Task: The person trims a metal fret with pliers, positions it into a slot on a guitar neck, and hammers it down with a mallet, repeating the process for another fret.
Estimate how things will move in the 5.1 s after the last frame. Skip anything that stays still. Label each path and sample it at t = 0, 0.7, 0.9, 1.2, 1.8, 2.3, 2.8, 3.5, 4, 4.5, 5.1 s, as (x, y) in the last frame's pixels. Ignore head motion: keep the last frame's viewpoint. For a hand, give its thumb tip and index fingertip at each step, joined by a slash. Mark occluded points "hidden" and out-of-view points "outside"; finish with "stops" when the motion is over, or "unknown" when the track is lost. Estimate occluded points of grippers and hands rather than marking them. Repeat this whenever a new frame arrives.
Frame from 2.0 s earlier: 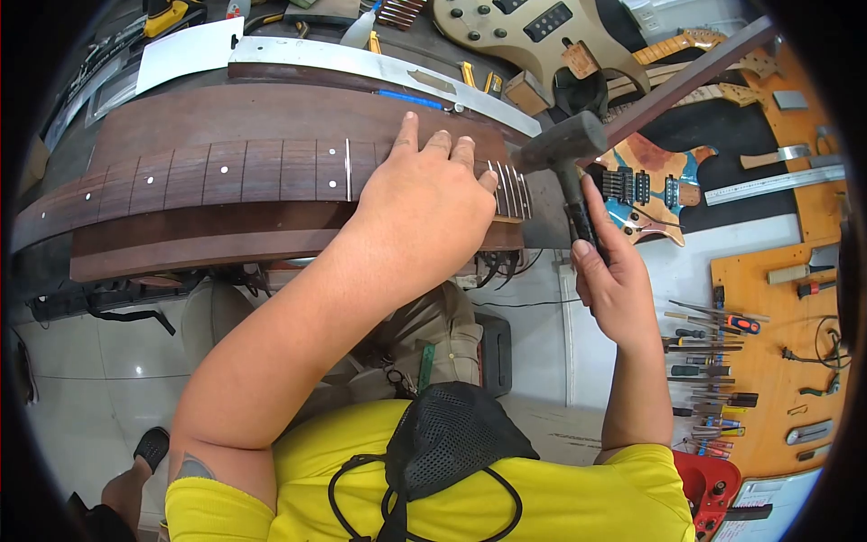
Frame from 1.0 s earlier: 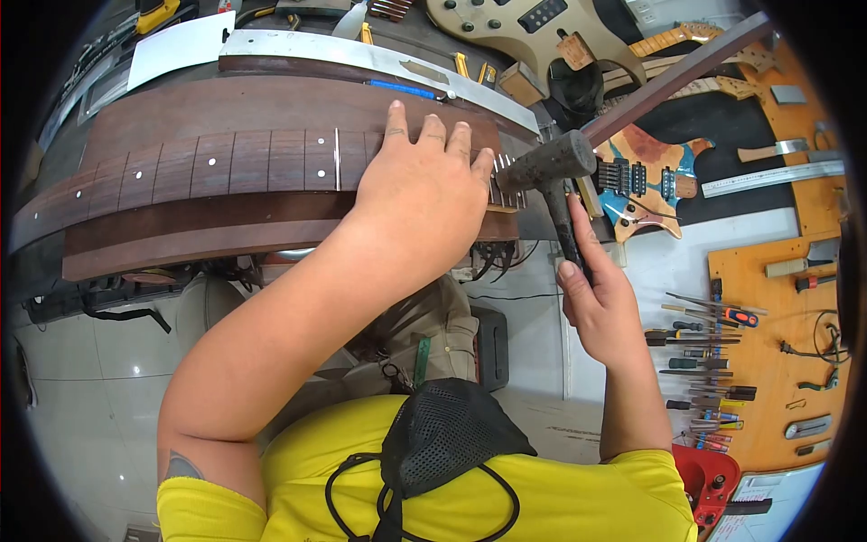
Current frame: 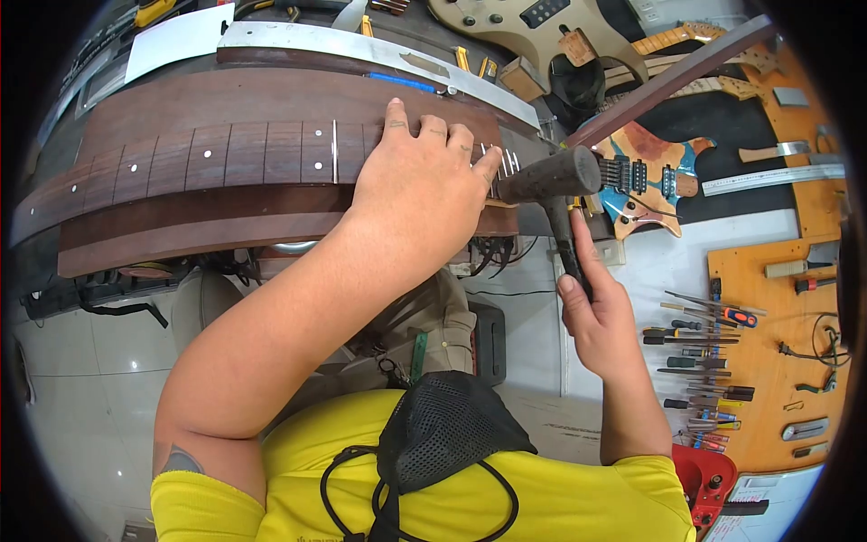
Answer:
black rubber mallet: (555, 201) (567, 170) (574, 164) (571, 161) (552, 156) (549, 150) (574, 142) (558, 157) (584, 165) (543, 182) (541, 180)
left hand: (470, 185)/(485, 141) (465, 183)/(488, 141) (462, 191)/(493, 170) (462, 192)/(495, 175) (460, 198)/(490, 180) (459, 198)/(488, 181) (458, 199)/(488, 179) (461, 197)/(494, 180) (439, 214)/(495, 177) (462, 194)/(503, 152) (471, 199)/(494, 146)
right hand: (570, 277)/(581, 217) (571, 255)/(576, 199) (576, 251)/(582, 197) (572, 246)/(579, 185) (574, 229)/(574, 167) (568, 221)/(567, 161) (572, 226)/(572, 165) (573, 236)/(576, 172) (585, 218)/(597, 189) (547, 234)/(566, 209) (541, 239)/(553, 218)

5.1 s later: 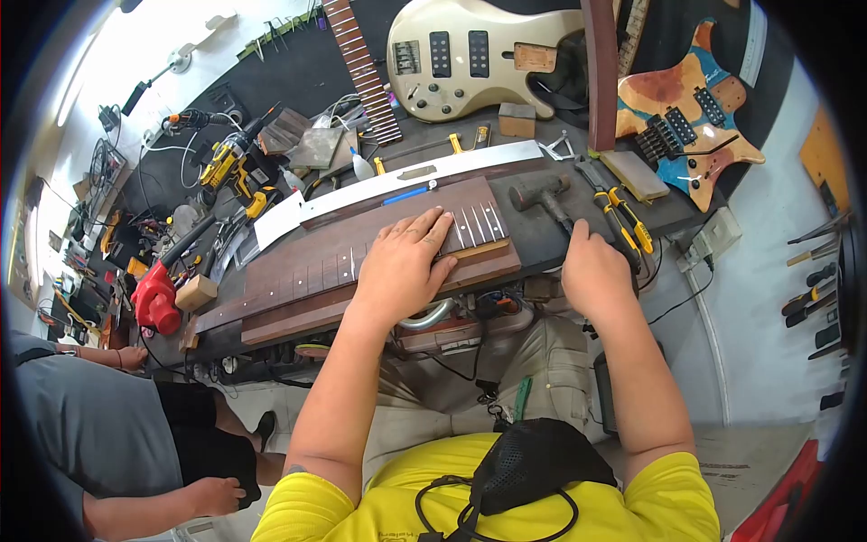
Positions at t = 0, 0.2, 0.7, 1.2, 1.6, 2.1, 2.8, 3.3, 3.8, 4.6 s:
black rubber mallet: (549, 202) (551, 199) (529, 211) (521, 198) (504, 218) (504, 214) (500, 191) (499, 202) (501, 179) (479, 186)
left hand: (449, 256)/(446, 212) (449, 256)/(444, 210) (454, 256)/(450, 209) (450, 252)/(448, 208) (451, 252)/(446, 208) (451, 252)/(446, 209) (429, 262)/(457, 235) stops
right hand: (577, 256)/(585, 230) (577, 251)/(585, 225) (560, 271)/(548, 217) (552, 270)/(532, 210) (543, 271)/(517, 213) (540, 267)/(522, 210) (533, 252)/(522, 195) (534, 257)/(524, 205) (530, 248)/(522, 199) (515, 231)/(499, 184)

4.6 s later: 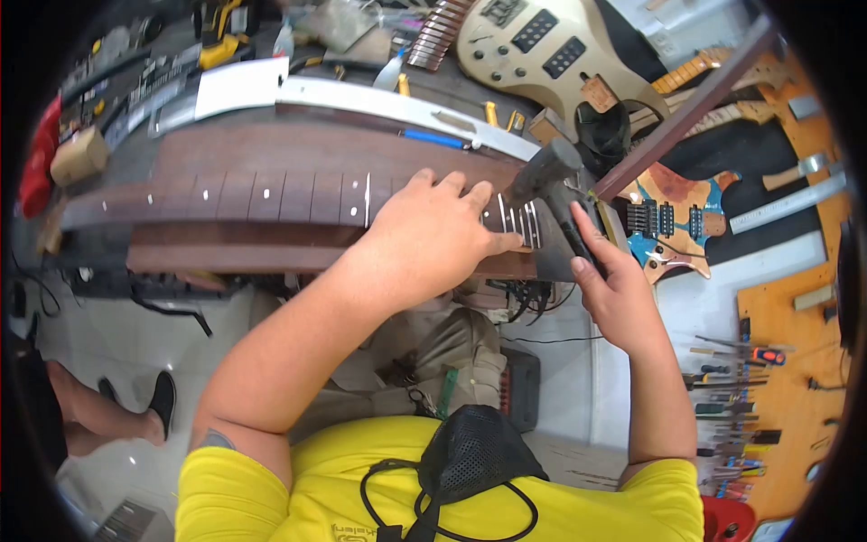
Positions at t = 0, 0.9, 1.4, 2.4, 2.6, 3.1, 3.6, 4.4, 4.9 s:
black rubber mallet: (555, 192) (566, 233) stops
yellow and black pliers: (597, 244) (597, 244) (597, 244) (599, 246) (581, 237) (551, 303) (469, 325) (460, 334) (449, 353)
thin metal fret: hidden hidden hidden hidden hidden (464, 317) (513, 355) (476, 323) (449, 385)
left hand: (471, 239)/(515, 232) (213, 104)/(217, 81) (175, 104)/(179, 101) (399, 369)/(400, 362) (420, 380)/(421, 375) (453, 327)/(456, 315) (493, 362)/(517, 346) (463, 381)/(494, 361) (506, 531)/(574, 357)
right hand: (581, 260)/(580, 207) (606, 307)/(616, 287) (456, 358)/(451, 354) (602, 294)/(607, 292) (597, 272)/(608, 272) (537, 380)/(552, 369) (490, 420)/(481, 406) (489, 421)/(482, 383) (469, 447)/(449, 411)

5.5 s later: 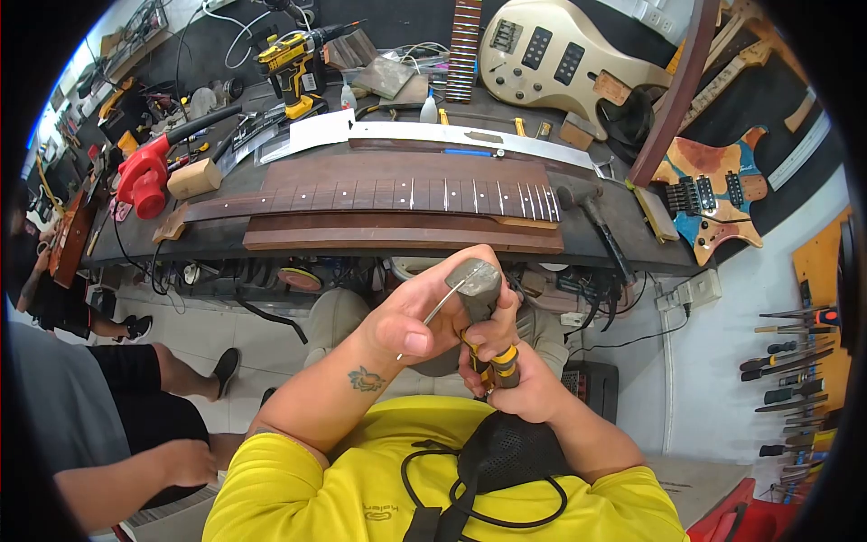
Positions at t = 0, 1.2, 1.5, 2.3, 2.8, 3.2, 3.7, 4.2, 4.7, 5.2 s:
yellow and black pliers: (488, 332) (492, 298) (490, 299) (485, 319) (480, 322) (471, 320) (479, 297) (473, 307) (470, 304) (463, 316)
thin metal fret: (435, 312) (455, 254) (455, 259) (429, 285) (418, 295) (415, 290) (436, 261) (431, 270) (428, 270) (423, 267)
left hand: (415, 348)/(502, 293) (412, 273)/(449, 237) (412, 280)/(452, 245) (394, 297)/(500, 253) (399, 320)/(481, 271) (395, 309)/(474, 271) (391, 284)/(407, 261) (393, 288)/(414, 272) (387, 289)/(407, 271) (359, 287)/(478, 266)
right hand: (485, 395)/(464, 353) (502, 375)/(486, 299) (501, 378)/(486, 299) (487, 385)/(465, 341) (479, 394)/(458, 348) (475, 390)/(452, 346) (486, 366)/(470, 315) (495, 374)/(473, 311) (496, 374)/(472, 311) (476, 384)/(449, 342)

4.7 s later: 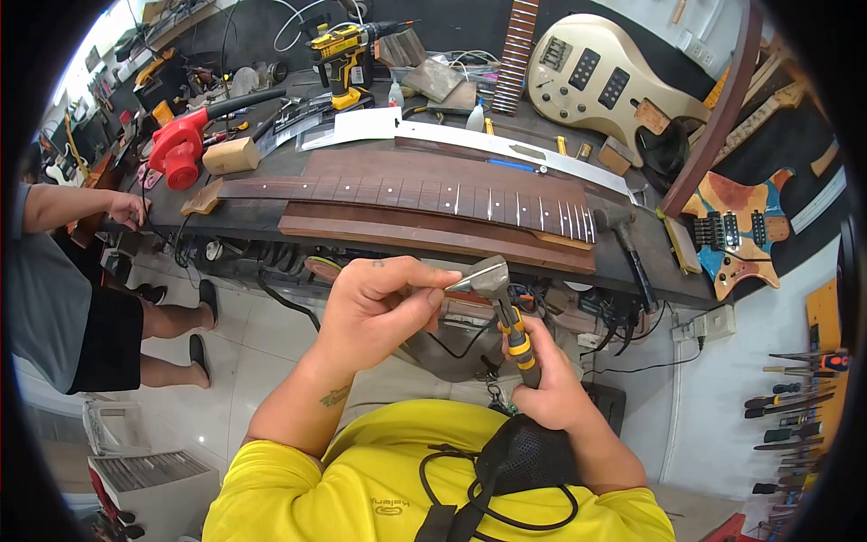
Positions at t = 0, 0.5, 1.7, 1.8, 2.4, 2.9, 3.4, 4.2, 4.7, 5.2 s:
yellow and black pliers: (507, 314) (500, 324) (498, 337) (495, 349) (674, 253) (665, 251) stops
thin metal fret: (471, 276) (471, 272) (459, 317) (449, 333) (496, 315) (526, 294) (554, 241) (555, 219) (559, 219) (563, 220)
left hand: (434, 290)/(457, 275) (416, 285)/(526, 278) (437, 298)/(435, 344) (425, 323)/(414, 361) (484, 337)/(495, 336) (516, 292)/(524, 291) (507, 291)/(525, 293) (495, 328)/(507, 328) (495, 333)/(507, 331) (491, 329)/(494, 327)
right hand: (520, 384)/(506, 321) (501, 393)/(480, 349) (519, 377)/(509, 317) (526, 381)/(519, 317) (665, 266)/(686, 259) (543, 321)/(546, 254) (556, 265)/(553, 209) (560, 234)/(550, 192) (556, 242)/(548, 196) (551, 244)/(550, 196)

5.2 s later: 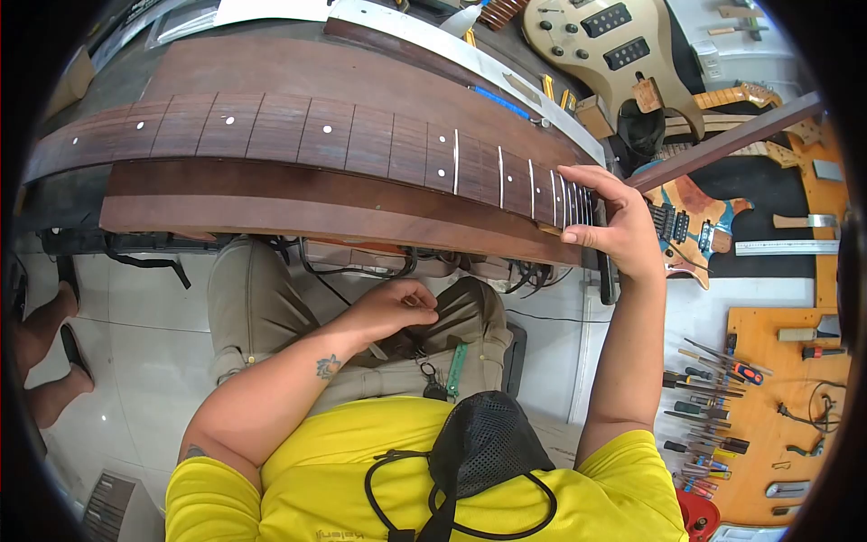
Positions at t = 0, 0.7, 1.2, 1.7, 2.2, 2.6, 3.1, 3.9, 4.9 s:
black rubber mallet: (606, 271) hidden hidden hidden (637, 222) (661, 203) (640, 202) (642, 214) (636, 234)
left hand: (434, 314)/(433, 307) (437, 327)/(435, 317) (530, 239)/(568, 202) (517, 209)/(571, 195) (520, 207)/(565, 191) (522, 208)/(563, 191) (523, 219)/(562, 191) (526, 216)/(568, 203) (531, 210)/(560, 165)
right hand: (559, 243)/(561, 170) (565, 237)/(562, 169) (574, 226)/(571, 170) (595, 216)/(609, 170) (618, 252)/(616, 246) (638, 258)/(658, 195) (624, 261)/(637, 198) (626, 267)/(647, 204) (620, 288)/(641, 228)

